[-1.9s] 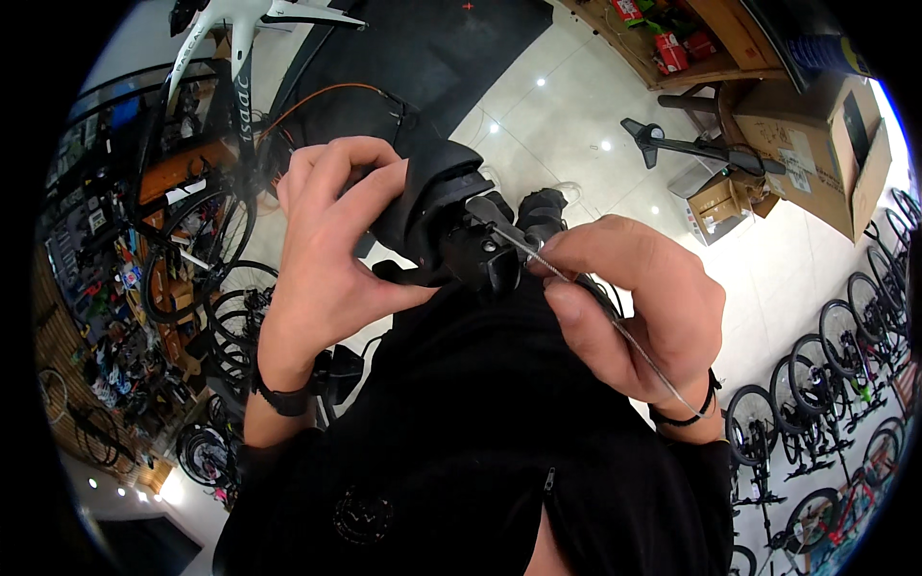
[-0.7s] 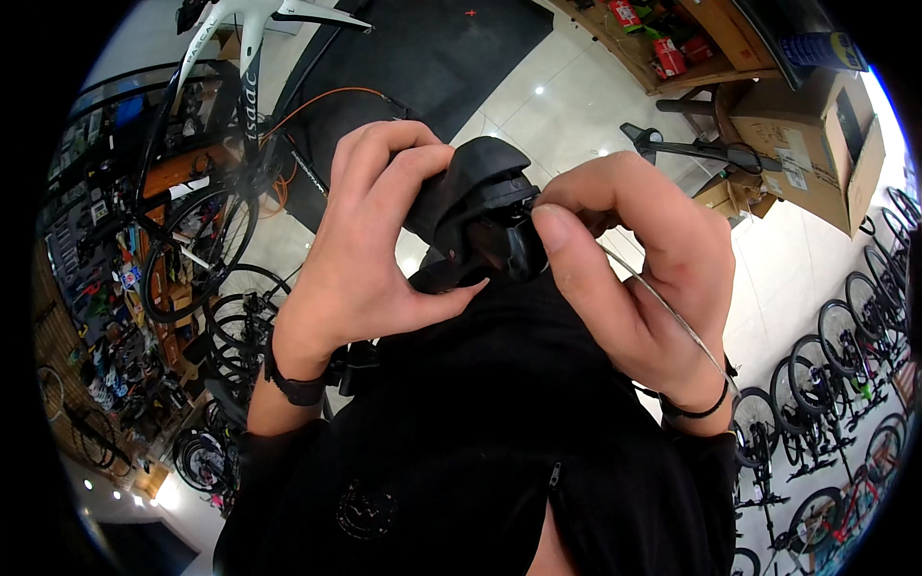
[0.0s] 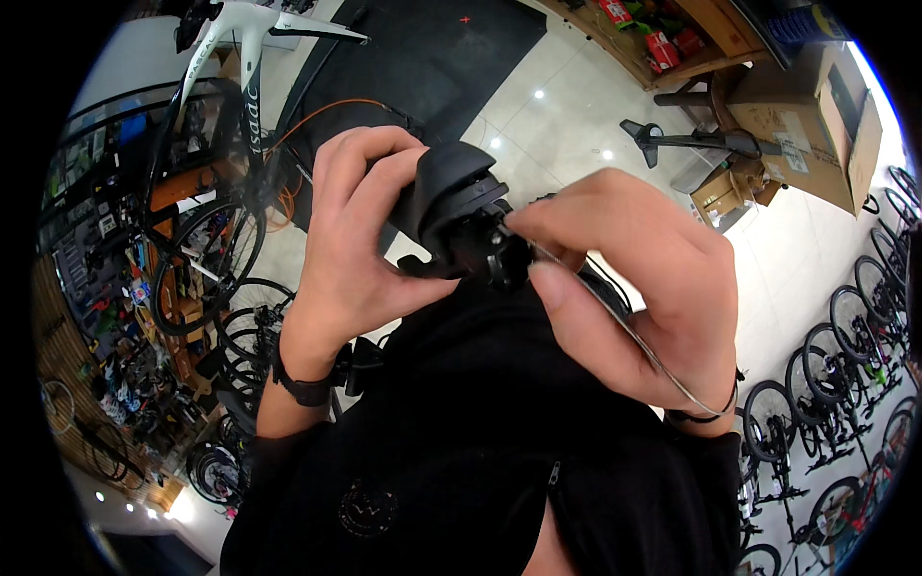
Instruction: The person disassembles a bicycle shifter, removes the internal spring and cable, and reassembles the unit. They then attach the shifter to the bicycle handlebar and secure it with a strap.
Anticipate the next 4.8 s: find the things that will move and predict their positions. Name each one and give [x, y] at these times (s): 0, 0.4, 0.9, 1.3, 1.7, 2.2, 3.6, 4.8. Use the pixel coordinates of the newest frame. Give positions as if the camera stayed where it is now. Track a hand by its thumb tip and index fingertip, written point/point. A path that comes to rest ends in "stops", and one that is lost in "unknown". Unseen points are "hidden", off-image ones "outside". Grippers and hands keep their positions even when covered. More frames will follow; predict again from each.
black bicycle shifter with brake lever: [455, 210] [455, 204] [430, 203] [446, 201] [427, 183] [404, 189] [449, 153] [338, 35]
thin steel inner cable: [634, 338] [662, 315] [599, 363] [644, 319] [612, 348] [569, 442] [694, 367] [545, 147]
left hand: [449, 251]/[436, 161] [434, 263]/[426, 171] [438, 243]/[421, 155] [450, 250]/[430, 148] [444, 227]/[413, 144] [463, 212]/[412, 133] [441, 202]/[388, 113] [392, 82]/[355, 13]
right hand: [548, 275]/[536, 230] [553, 260]/[570, 244] [504, 274]/[523, 266] [539, 250]/[555, 246] [506, 267]/[528, 259] [480, 316]/[512, 317] [537, 234]/[552, 194] [408, 379]/[408, 295]

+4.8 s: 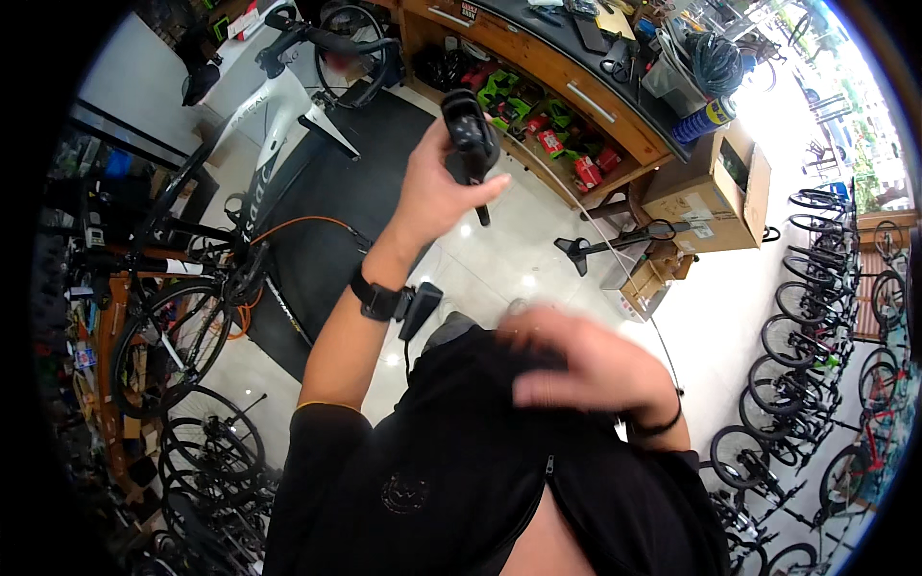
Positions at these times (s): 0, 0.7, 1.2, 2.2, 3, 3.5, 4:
black bicycle shifter with brake lever: [470, 137] [367, 80] [510, 116] [577, 268] [581, 254] [548, 266] [566, 262]
thin steel inner cable: [594, 223] [492, 187] [586, 347] [596, 212] [599, 218] [551, 211] [585, 215]
left hand: [502, 180]/[484, 126] [423, 84]/[379, 64] [558, 132]/[505, 65] [595, 349]/[614, 242] [614, 330]/[620, 224] [589, 337]/[588, 243] [608, 329]/[622, 242]
right hand: [531, 375]/[525, 312] [751, 285]/[730, 256] [774, 218]/[777, 237] [628, 223]/[620, 213] [614, 220]/[591, 218] [586, 232]/[585, 242] [594, 214]/[581, 227]

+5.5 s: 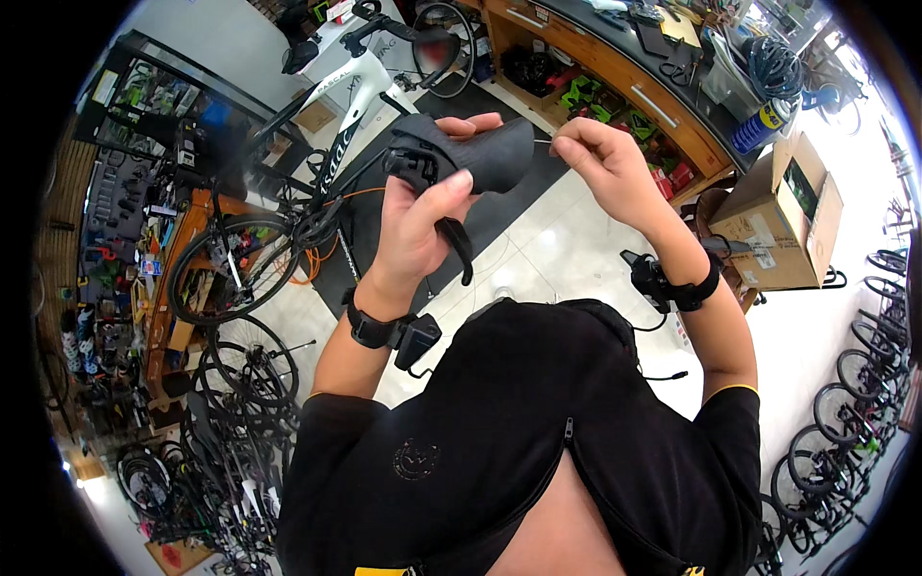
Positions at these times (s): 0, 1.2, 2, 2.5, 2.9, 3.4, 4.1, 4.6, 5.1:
black bicycle shifter with brake lever: [458, 158] [473, 175] [432, 157] [480, 144] [485, 148] [485, 141] [501, 168] [492, 170] [481, 173]
thin steel inner cable: [547, 141] [552, 146] hidden hidden [475, 244] [488, 239] [482, 249] hidden hidden
left hand: [465, 172]/[471, 125] [422, 131]/[434, 125] [386, 115]/[415, 110] [451, 119]/[463, 116] [450, 122]/[468, 127] [441, 126]/[461, 114] [490, 171]/[474, 136] [458, 144]/[479, 141] [506, 214]/[461, 115]
right hand: [559, 146]/[557, 152] [552, 141]/[551, 167] [443, 220]/[450, 128] [483, 169]/[488, 123] [506, 178]/[503, 131] [512, 172]/[509, 115] [522, 196]/[512, 137] [523, 204]/[503, 141] [509, 222]/[510, 145]

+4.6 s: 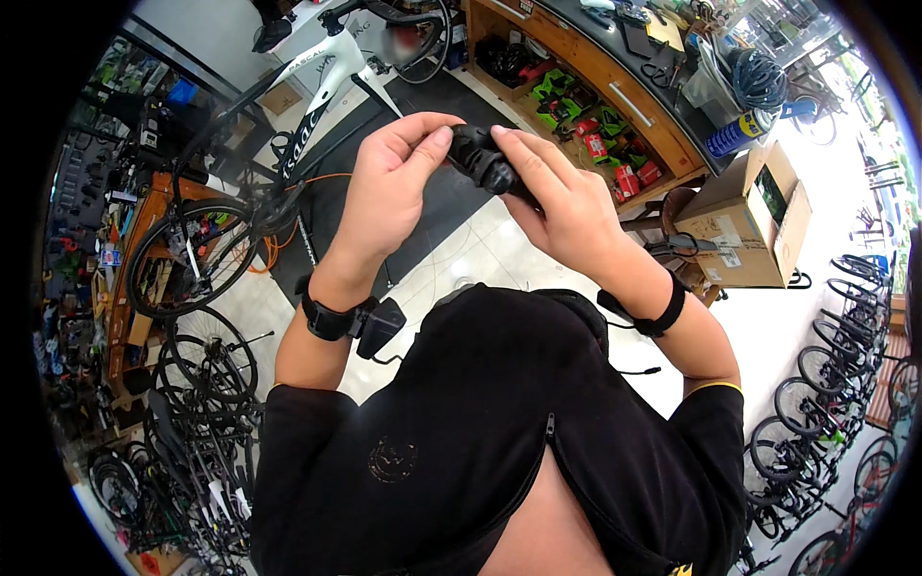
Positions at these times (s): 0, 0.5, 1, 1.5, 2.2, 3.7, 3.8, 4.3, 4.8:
black bicycle shifter with brake lever: [481, 160] [473, 163] [486, 246] [499, 251] [491, 256] [478, 276] [480, 276] [488, 274] [476, 284]
left hand: [448, 130]/[469, 129] [502, 208]/[458, 99] [483, 282]/[485, 174] [487, 259]/[473, 211] [475, 256]/[457, 231] [459, 254]/[453, 241] [458, 252]/[460, 231] [459, 253]/[470, 239] [458, 246]/[449, 255]
right hand: [509, 197]/[498, 131] [495, 216]/[505, 136] [485, 318]/[499, 239] [487, 296]/[521, 253] [473, 279]/[512, 254] [485, 261]/[483, 255] [485, 262]/[481, 248] [488, 246]/[482, 243] [465, 266]/[464, 267]

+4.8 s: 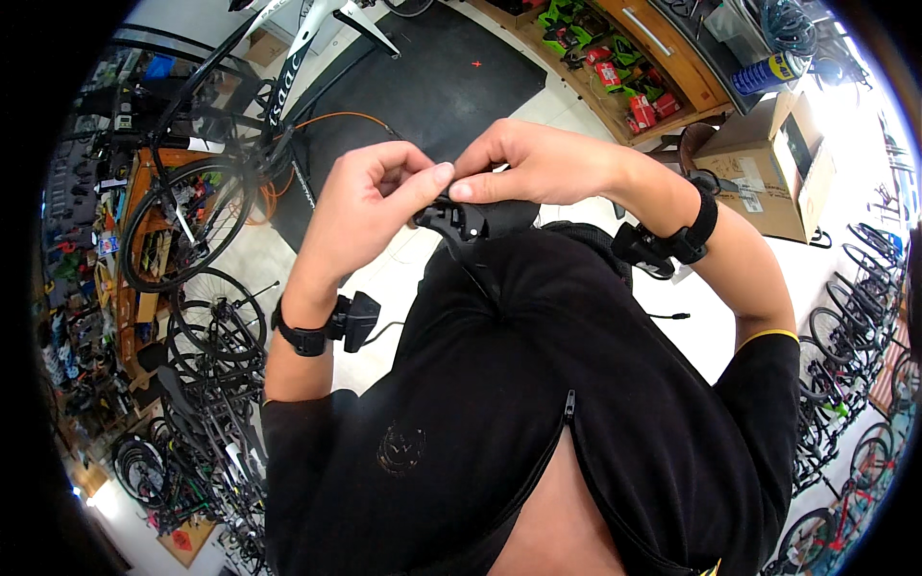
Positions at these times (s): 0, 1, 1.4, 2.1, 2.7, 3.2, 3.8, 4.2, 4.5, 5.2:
black bicycle shifter with brake lever: [470, 219] [458, 176] [401, 149] outside outside outside outside [455, 20] [436, 43] [490, 19]
thin steel inner cable: hidden [553, 114] [497, 64] outside outside outside outside [421, 6] [405, 31] hidden
left hand: [445, 175]/[437, 186] [403, 181]/[416, 156] [339, 155]/[337, 141] outside outside outside outside outside [386, 27]/[383, 26] [407, 15]/[400, 21]
right hand: [454, 199]/[456, 200] [583, 105]/[587, 100] [570, 59]/[562, 42] outside outside outside outside [463, 26]/[450, 26] [441, 43]/[433, 46] [494, 22]/[482, 18]

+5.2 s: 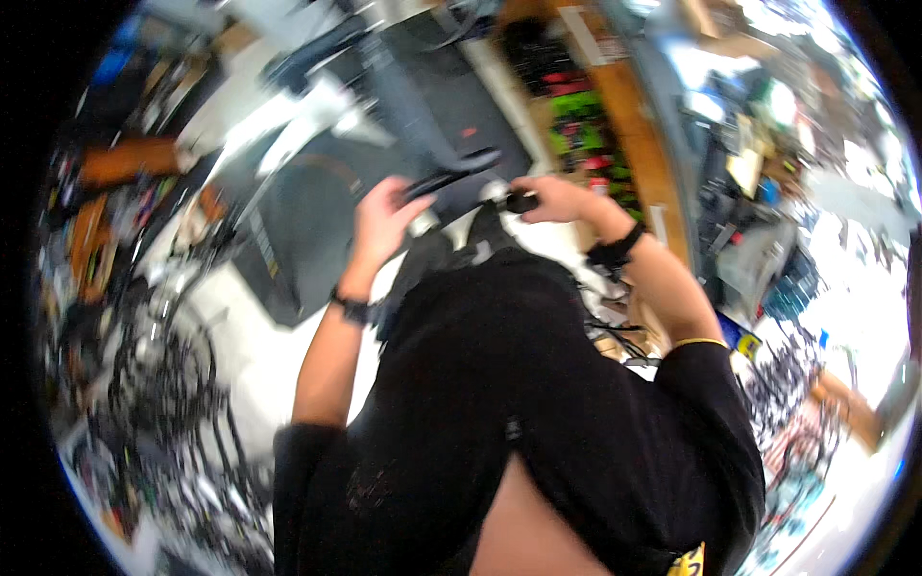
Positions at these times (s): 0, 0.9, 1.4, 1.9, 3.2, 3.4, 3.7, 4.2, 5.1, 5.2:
black bicycle shifter with brake lever: [519, 200] [701, 79] [658, 55] [680, 64] stops
left hand: [430, 200]/[417, 193] [383, 209]/[374, 199] [372, 211]/[366, 211] [385, 204]/[374, 202] [401, 193]/[401, 194] [400, 193]/[403, 192] [404, 189]/[410, 188] [397, 194]/[405, 192] [392, 185]/[399, 179] [393, 183]/[400, 177]
right hand: [523, 222]/[510, 192] [690, 63]/[681, 66] [663, 45]/[668, 55] [640, 47]/[637, 27] [471, 148]/[467, 123] [473, 149]/[465, 121] [474, 149]/[466, 120] [474, 150]/[467, 120] [478, 143]/[472, 117] [478, 143]/[473, 116]

